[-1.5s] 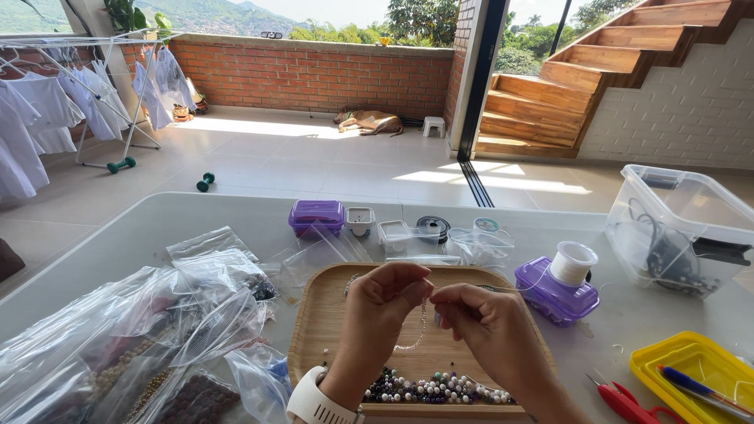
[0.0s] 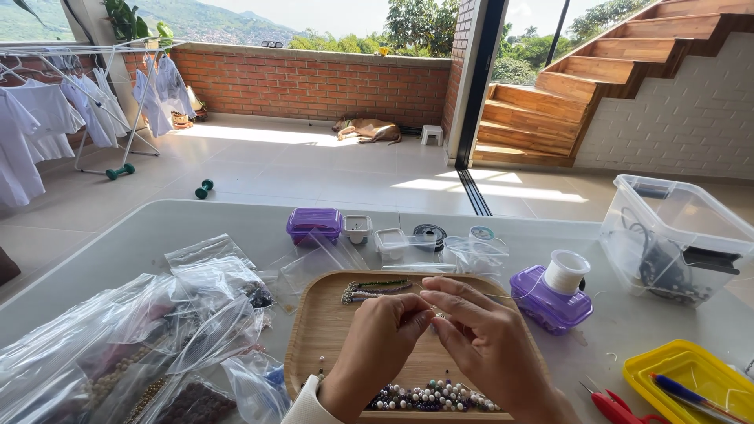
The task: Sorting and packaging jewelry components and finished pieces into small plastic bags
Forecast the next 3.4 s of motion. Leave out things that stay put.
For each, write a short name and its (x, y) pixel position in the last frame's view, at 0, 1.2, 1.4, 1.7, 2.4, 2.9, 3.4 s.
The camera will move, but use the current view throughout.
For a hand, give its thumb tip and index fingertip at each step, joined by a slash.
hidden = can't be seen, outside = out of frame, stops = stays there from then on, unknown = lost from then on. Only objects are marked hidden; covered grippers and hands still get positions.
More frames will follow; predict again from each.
pale pink beaded strand: (434, 312) (393, 278) (386, 286) (385, 297) (381, 305) (381, 305) (376, 298)
left hand: (431, 313)/(425, 330) (373, 285)/(366, 296) (351, 289)/(350, 304) (344, 302)/(341, 299) (345, 303)/(337, 308) (341, 312)/(328, 301) (345, 289)/(345, 288)
right hand: (432, 321)/(420, 296) (415, 273)/(417, 280) (409, 288)/(409, 287) (420, 299)/(415, 301) (421, 304)/(419, 307) (422, 304)/(422, 309) (391, 277)/(384, 271)

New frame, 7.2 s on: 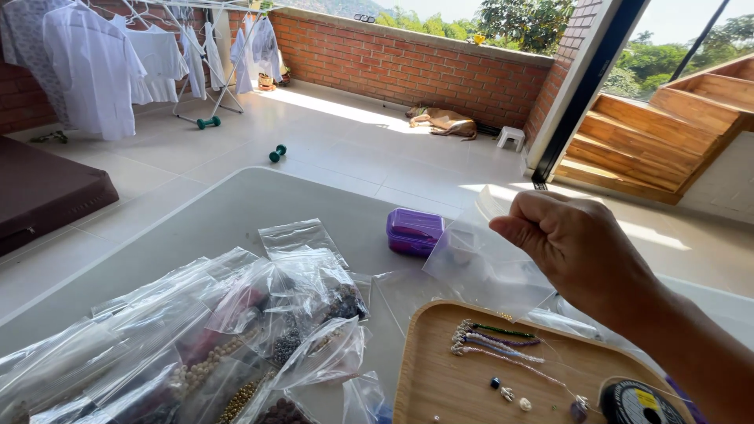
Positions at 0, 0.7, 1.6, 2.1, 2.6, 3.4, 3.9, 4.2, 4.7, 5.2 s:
clear zip bag with tiny gold findings: (485, 261) outside (639, 355) (664, 409) (628, 411) (588, 405) (633, 414) (636, 389) (601, 337) (557, 345)
left hand: outside/(323, 402) (663, 390)/(660, 420) (626, 335)/(592, 336) (644, 321)/(625, 338) (629, 332)/(618, 347) (600, 308)/(601, 309) (594, 307)/(598, 315) (628, 338)/(625, 334) (581, 297)/(546, 257) (491, 356)/(500, 351)
right hand: (495, 225)/(540, 244) (731, 418)/(728, 419) (678, 346)/(699, 341) (664, 346)/(672, 346) (629, 340)/(625, 334) (620, 373)/(618, 376) (619, 399)/(616, 412) (589, 406)/(574, 398) (643, 327)/(607, 315) (641, 356)/(607, 335)

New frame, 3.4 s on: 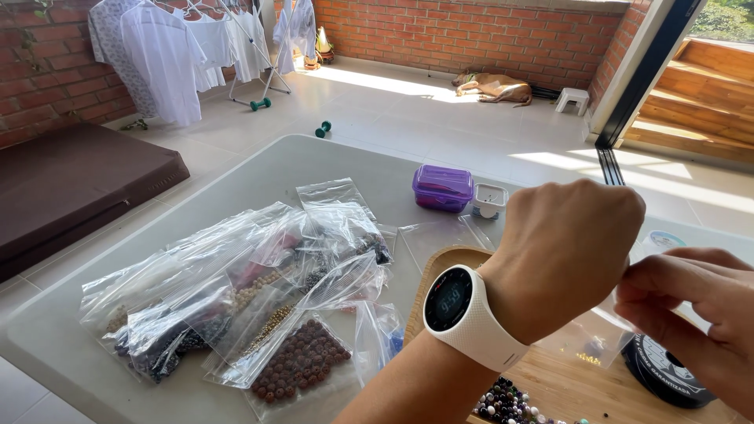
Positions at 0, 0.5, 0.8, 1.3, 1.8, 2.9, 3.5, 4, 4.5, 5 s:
clear zip bag with tiny gold findings: (589, 332) (632, 338) (645, 322) (625, 282) (572, 287) (558, 311) (566, 312) (565, 310) stops
left hand: (601, 235)/(604, 238) (594, 235)/(600, 243) (625, 262)/(625, 261) (560, 210)/(539, 183) (498, 290)/(509, 287) (489, 306)/(494, 317) (490, 297)/(495, 298) (497, 307)/(495, 301) (497, 284)/(491, 296) (516, 297)/(504, 281)
right hand: (626, 304)/(625, 308) (619, 326)/(618, 339) (598, 341)/(587, 337) (670, 270)/(633, 260) (668, 300)/(634, 282) (632, 325)/(606, 341) (654, 321)/(641, 352) (651, 323)/(644, 356) (627, 332)/(617, 353) (618, 329)/(599, 352)

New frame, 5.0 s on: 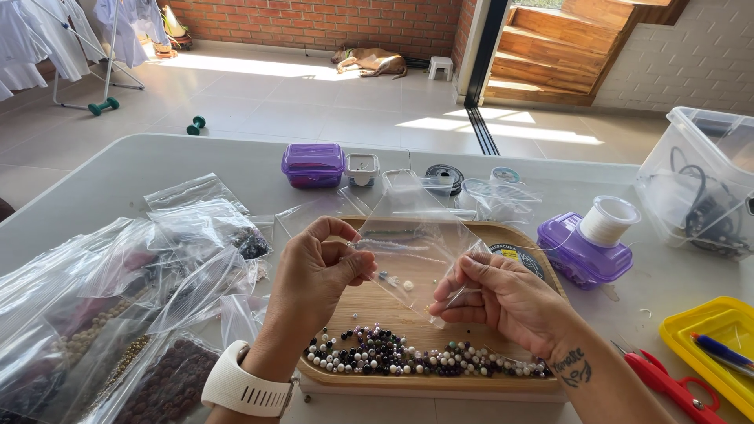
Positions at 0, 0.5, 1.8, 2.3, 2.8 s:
clear zip bag with tiny gold findings: (418, 250) (420, 250) (416, 244) (418, 236) (412, 229)
left hand: (374, 254)/(363, 242) (368, 255)/(358, 238) (417, 289)/(403, 245) (421, 296)/(411, 276) (423, 297)/(418, 273)
right hand: (462, 258)/(451, 283) (452, 286)/(444, 287) (454, 280)/(446, 274) stops

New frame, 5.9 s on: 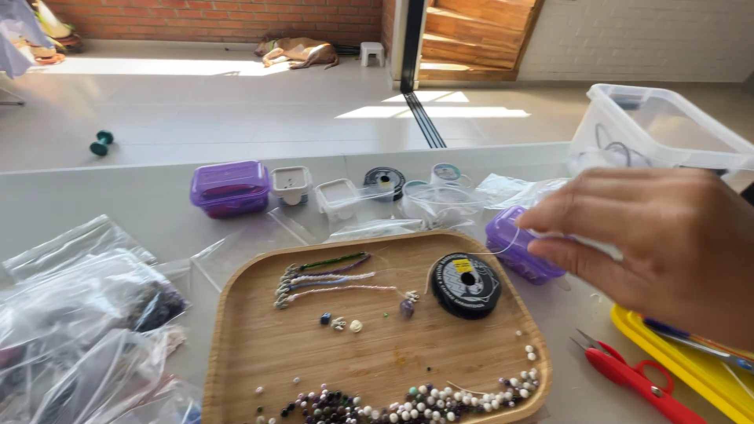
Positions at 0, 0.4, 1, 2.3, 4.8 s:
bunch of clear zip bags of beads: (59, 312) (59, 312) (59, 312) outside hidden
right hand: (529, 243)/(525, 223) (322, 415)/(308, 396) outside outside unknown

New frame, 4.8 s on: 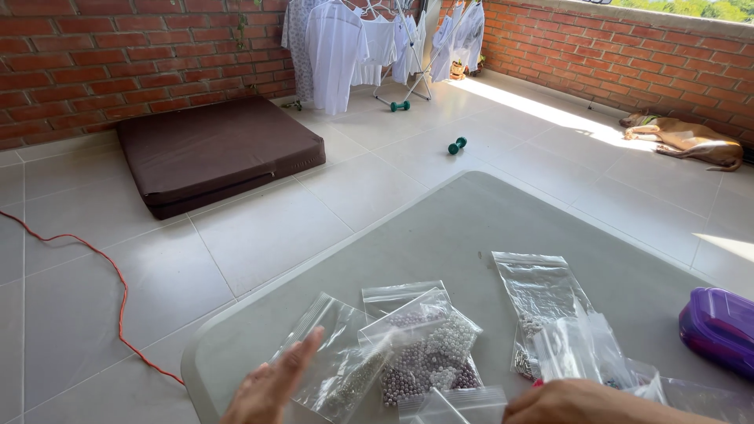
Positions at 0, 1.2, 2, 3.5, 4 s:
zip bag of champagne pearl beads: (339, 359) (419, 355) (384, 318) (417, 346) (417, 346)
zip bag of white pearl beads: hidden hidden hidden (435, 310) (425, 329)
zip bag of red seed beads: hidden (550, 393) hidden (521, 372) (461, 285)
zip bag of black seed beads: hidden hidden hidden (558, 374) (518, 310)
left hand: (343, 423)/(312, 335) (370, 334)/(381, 323) (371, 287)/(378, 287) (417, 253)/(455, 239) (438, 263)/(466, 268)

